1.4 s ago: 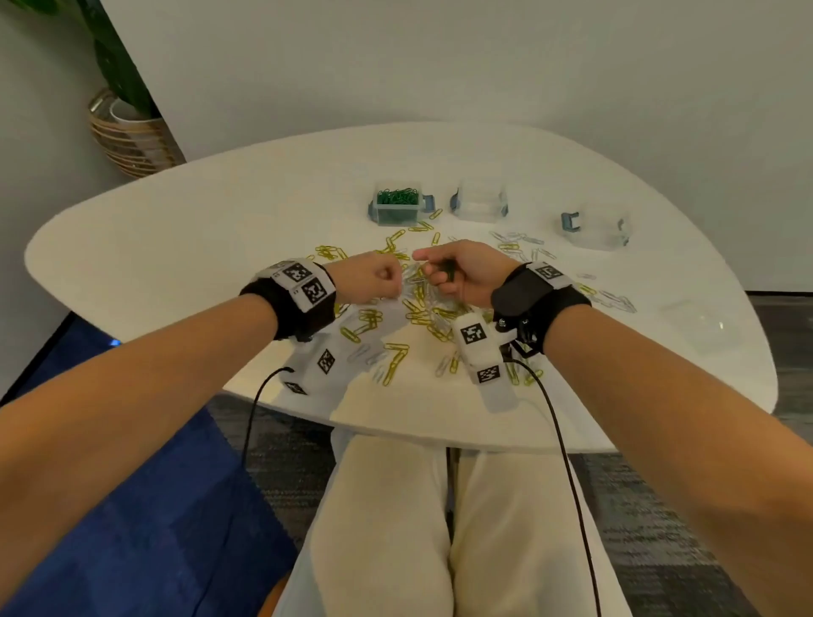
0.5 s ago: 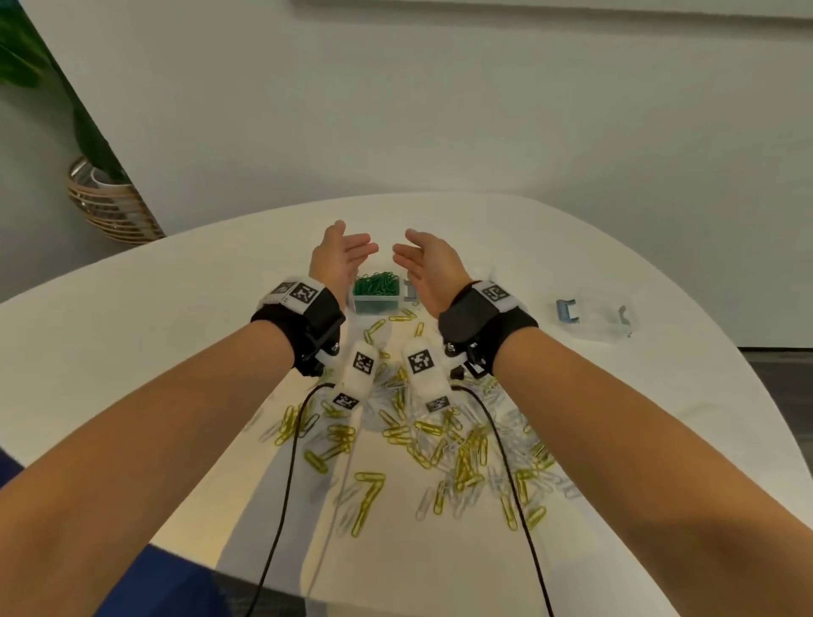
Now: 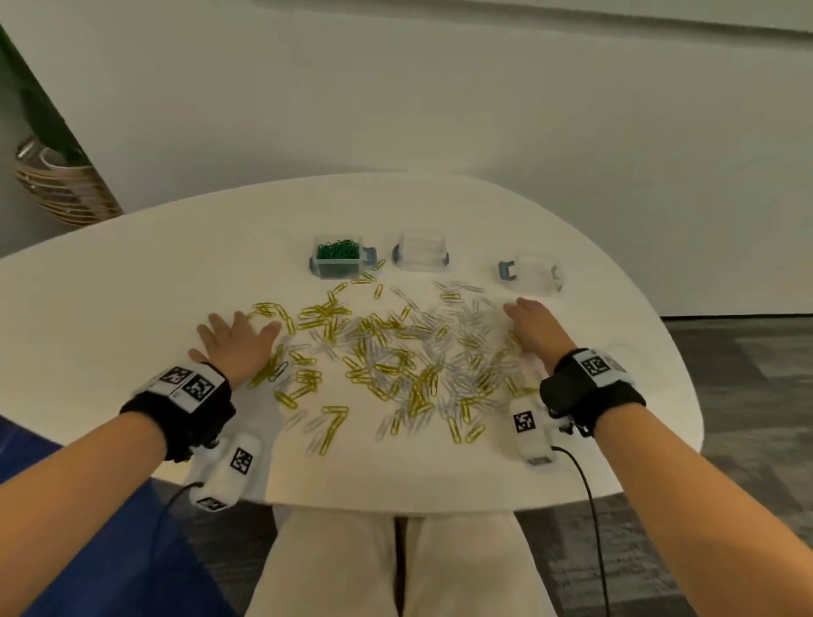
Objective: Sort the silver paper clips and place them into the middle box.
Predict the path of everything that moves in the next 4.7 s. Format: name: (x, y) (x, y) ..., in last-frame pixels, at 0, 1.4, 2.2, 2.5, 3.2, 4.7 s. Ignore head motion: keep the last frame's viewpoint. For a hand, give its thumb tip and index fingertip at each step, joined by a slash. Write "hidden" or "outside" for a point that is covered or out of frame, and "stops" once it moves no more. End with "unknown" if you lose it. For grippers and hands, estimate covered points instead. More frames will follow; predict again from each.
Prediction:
pile of yellow and silver paper clips: (396, 359) (404, 358) (394, 330) (408, 342) (400, 341) (392, 327)
left hand: (278, 324)/(241, 320) (411, 429)/(331, 348) (402, 377)/(342, 314) (352, 446)/(308, 346) (406, 429)/(356, 331) (370, 277)/(350, 261)
right hand: (504, 304)/(508, 303) (446, 375)/(515, 361) (411, 342)/(461, 327) (528, 326)/(567, 317) (405, 430)/(436, 341) (380, 269)/(371, 264)

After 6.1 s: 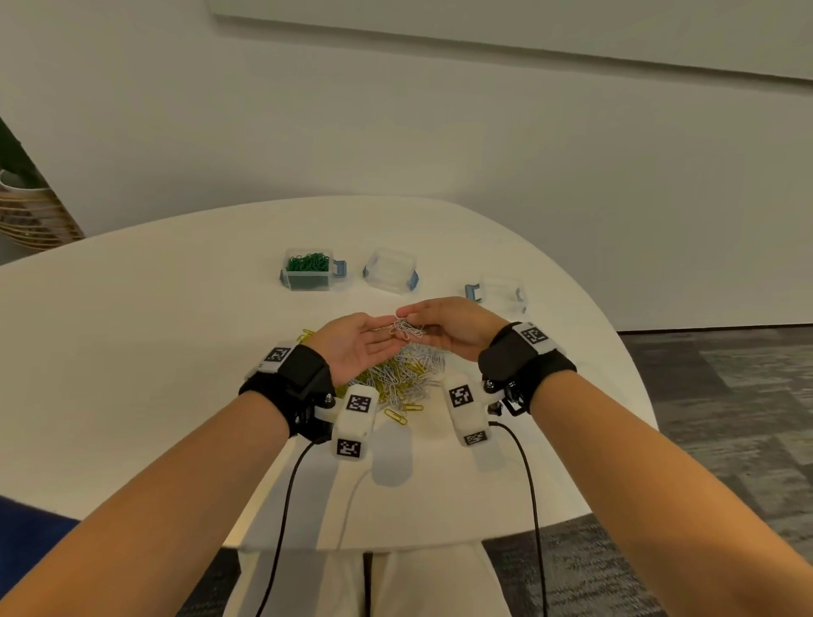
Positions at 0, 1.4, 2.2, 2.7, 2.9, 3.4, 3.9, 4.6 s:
bunch of silver paper clips: (408, 329) (387, 310) hidden hidden hidden hidden hidden hidden
bunch of silver paper clips: hidden hidden hidden hidden hidden (411, 340) (341, 343) (287, 392)
left hand: (382, 321)/(399, 320) (391, 292)/(407, 292) (391, 284)/(393, 288) (382, 352)/(378, 323) (375, 356)/(375, 339) (348, 331)/(351, 330) (348, 324)/(362, 325) (293, 358)/(301, 363)
right hand: (412, 320)/(398, 314) (421, 273)/(413, 271) (466, 391)/(473, 342) (384, 353)/(387, 329) (386, 354)/(387, 342) (420, 345)/(404, 333) (412, 316)/(396, 306) (357, 403)/(352, 390)

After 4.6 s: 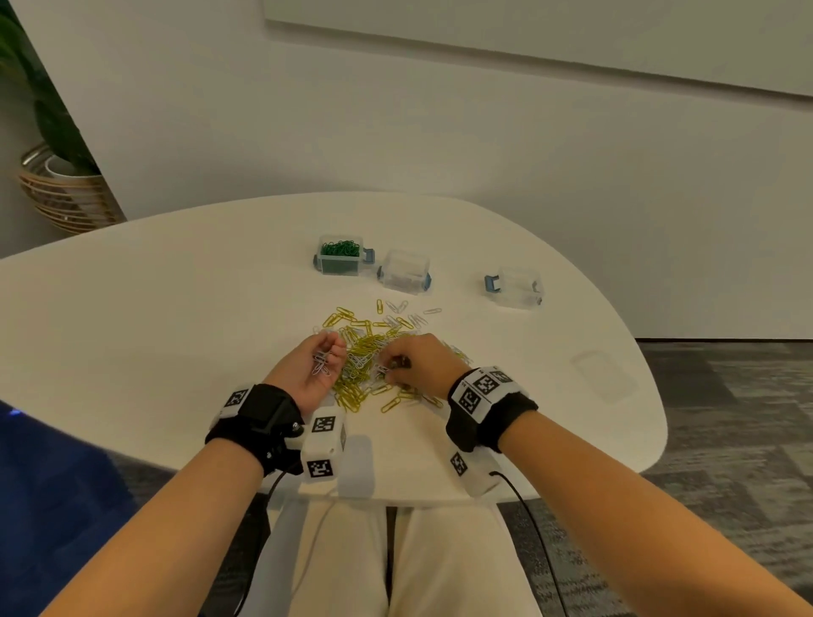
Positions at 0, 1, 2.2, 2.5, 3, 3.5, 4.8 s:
bunch of silver paper clips: (321, 361) (320, 356) (322, 359) (327, 358) (289, 363) (295, 360) hidden
left hand: (328, 331)/(336, 336) (326, 342)/(340, 320) (328, 340)/(341, 322) (328, 334)/(350, 326) (313, 337)/(315, 328) (307, 334)/(307, 329) (302, 302)/(318, 304)
right hand: (385, 375)/(380, 363) (374, 324)/(376, 327) (392, 320)/(391, 323) (375, 314)/(363, 324) (344, 369)/(342, 355) (361, 364)/(361, 355) (361, 338)/(357, 334)

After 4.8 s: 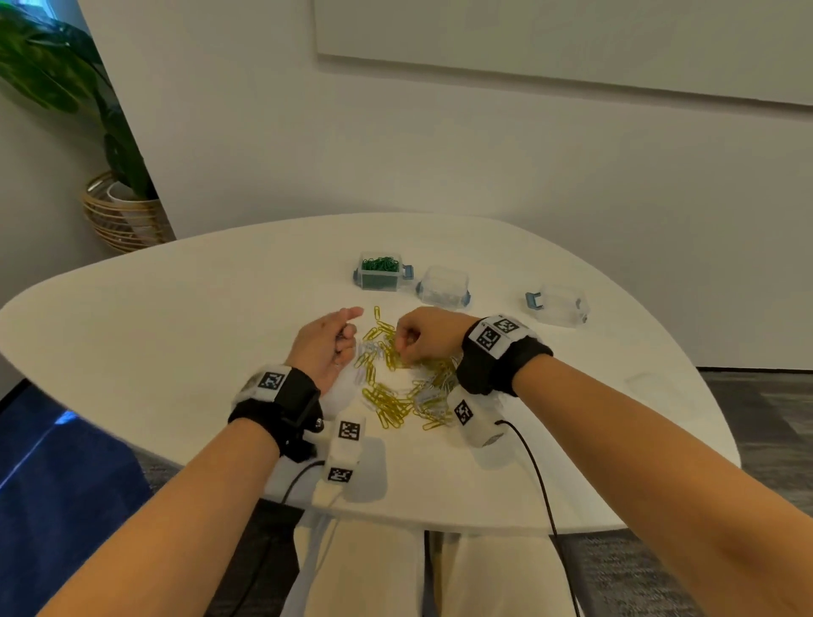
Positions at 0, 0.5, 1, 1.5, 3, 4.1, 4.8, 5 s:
pile of yellow and silver paper clips: (401, 382) (401, 382) (401, 382) (433, 380) (456, 387) (442, 385) stops
bunch of silver paper clips: hidden hidden hidden hidden hidden hidden (458, 323) (436, 314)
left hand: (345, 314)/(362, 317) (381, 305)/(370, 307) (393, 296)/(389, 311) (444, 239)/(449, 254) (447, 345)/(448, 345) (421, 335)/(438, 323) (447, 293)/(471, 311) (440, 291)/(466, 296)
right hand: (403, 352)/(399, 348) (380, 254)/(383, 242) (386, 258)/(388, 244) (421, 356)/(417, 329) (479, 354)/(471, 350) (472, 353)/(462, 337) (455, 317)/(452, 310) (445, 303)/(439, 293)

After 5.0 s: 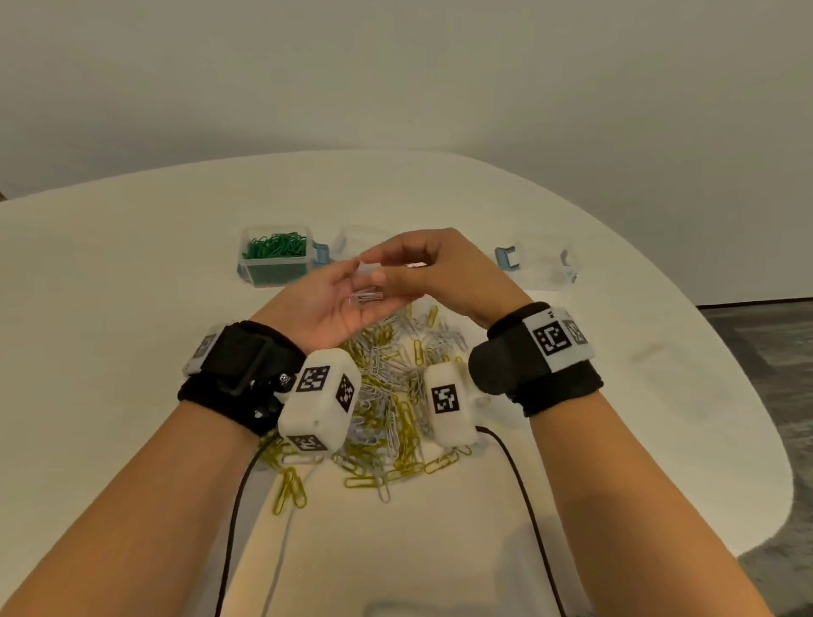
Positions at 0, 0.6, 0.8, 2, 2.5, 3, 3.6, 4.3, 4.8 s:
bunch of silver paper clips: (367, 293) (323, 289) (342, 293) (316, 289) (329, 292) (343, 302) (314, 300) (315, 286) (349, 307)
left hand: (370, 257)/(409, 261) (337, 267)/(357, 254) (351, 275)/(371, 262) (331, 259)/(342, 250) (341, 262)/(362, 250) (351, 269)/(388, 272) (334, 262)/(331, 268) (316, 262)/(335, 251) (357, 282)/(402, 286)
right hand: (376, 276)/(367, 260) (395, 379)/(364, 342) (382, 387)/(353, 353) (364, 346)/(363, 294) (383, 302)/(379, 297) (393, 275)/(390, 272) (397, 327)/(388, 327) (387, 344)/(387, 336) (383, 274)/(382, 270)

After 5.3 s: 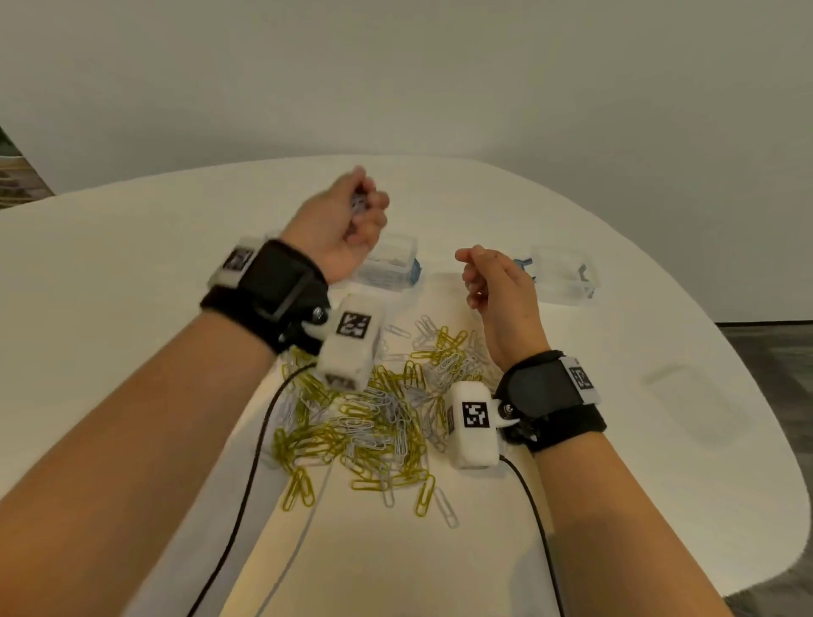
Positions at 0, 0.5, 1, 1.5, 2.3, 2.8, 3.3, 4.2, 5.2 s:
bunch of silver paper clips: (360, 202) (368, 237) (375, 268) stops
bunch of silver paper clips: hidden hidden hidden hidden hidden (388, 358) (404, 359) (357, 373) hidden
left hand: (366, 176)/(369, 190) (401, 267)/(393, 263) (442, 402)/(434, 345) (381, 354)/(384, 349) (367, 340)/(375, 329) (383, 344)/(402, 341) (395, 327)/(433, 329) (378, 342)/(396, 350) (334, 412)/(327, 409)
right hand: (478, 252)/(457, 257) (486, 247)/(470, 241) (491, 418)/(482, 345) (500, 359)/(491, 350) (425, 368)/(420, 362) (443, 353)/(437, 338) (437, 345)/(394, 321) (450, 310)/(457, 314) (387, 396)/(381, 393)

